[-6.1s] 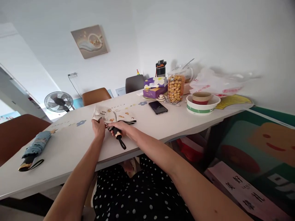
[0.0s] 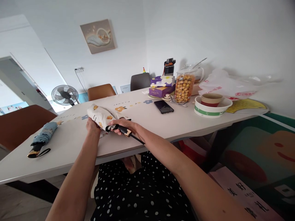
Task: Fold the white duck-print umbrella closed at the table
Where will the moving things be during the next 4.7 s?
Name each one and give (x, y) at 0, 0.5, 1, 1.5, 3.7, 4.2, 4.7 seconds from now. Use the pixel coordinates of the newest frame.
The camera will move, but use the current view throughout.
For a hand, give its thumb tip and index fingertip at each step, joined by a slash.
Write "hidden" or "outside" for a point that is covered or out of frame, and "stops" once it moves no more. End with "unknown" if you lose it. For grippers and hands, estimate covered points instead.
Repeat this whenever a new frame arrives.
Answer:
left hand: (90, 116)/(93, 116) (89, 118)/(92, 118) (89, 117)/(92, 120) (94, 114)/(94, 116) (105, 111)/(109, 110) (101, 110)/(108, 109) (97, 111)/(103, 109)

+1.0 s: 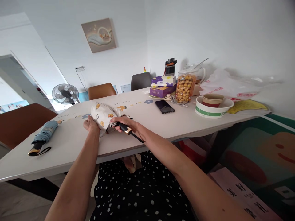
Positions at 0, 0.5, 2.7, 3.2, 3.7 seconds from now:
left hand: (89, 116)/(92, 119) (94, 113)/(94, 116) (106, 110)/(110, 110) (102, 109)/(109, 109) (98, 110)/(104, 109)

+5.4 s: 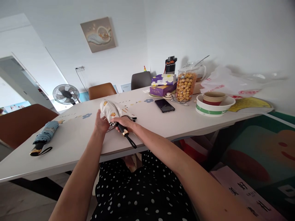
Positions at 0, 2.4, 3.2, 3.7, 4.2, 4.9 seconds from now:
white duck-print umbrella: (114, 114) (122, 115) (123, 115) (119, 114) stops

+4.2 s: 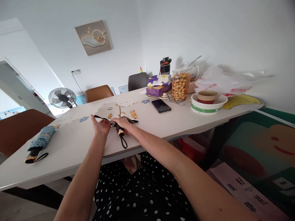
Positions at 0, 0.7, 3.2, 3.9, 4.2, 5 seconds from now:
white duck-print umbrella: (116, 115) (116, 116) (110, 118) (105, 119) (106, 119) (103, 120)
left hand: (92, 115)/(104, 115) (103, 117)/(104, 115) (102, 110)/(110, 110) (101, 113)/(104, 112) (99, 111)/(105, 109) (100, 111)/(105, 114)
right hand: (110, 120)/(115, 122) (113, 121)/(114, 124) (106, 125)/(111, 128) (110, 129)/(111, 128) unknown

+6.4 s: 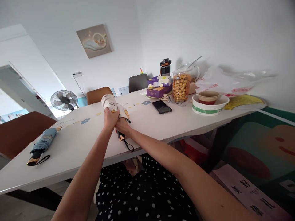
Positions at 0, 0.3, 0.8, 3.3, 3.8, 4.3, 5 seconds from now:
white duck-print umbrella: (114, 112) (112, 114) (113, 117) (122, 116) (121, 117) (121, 115) (116, 116)
left hand: (119, 110)/(112, 109) (111, 112)/(110, 112) (111, 115)/(113, 115) (131, 116)/(133, 110) (134, 108)/(134, 108) (107, 108)/(107, 108) (94, 123)/(93, 123)
right hand: (112, 125)/(114, 124) (107, 125)/(110, 124) (109, 125)/(109, 129) unknown

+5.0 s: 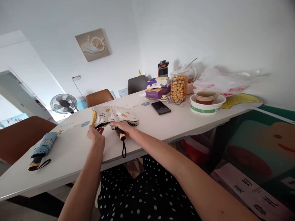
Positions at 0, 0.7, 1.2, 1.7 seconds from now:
white duck-print umbrella: (116, 118) (118, 117) (115, 118) (108, 123)
left hand: (95, 126)/(93, 126) (96, 128)/(93, 128) (108, 116)/(106, 113) unknown
right hand: (109, 124)/(114, 126) (113, 121)/(116, 123) (107, 126)/(113, 129) (105, 132)/(111, 134)

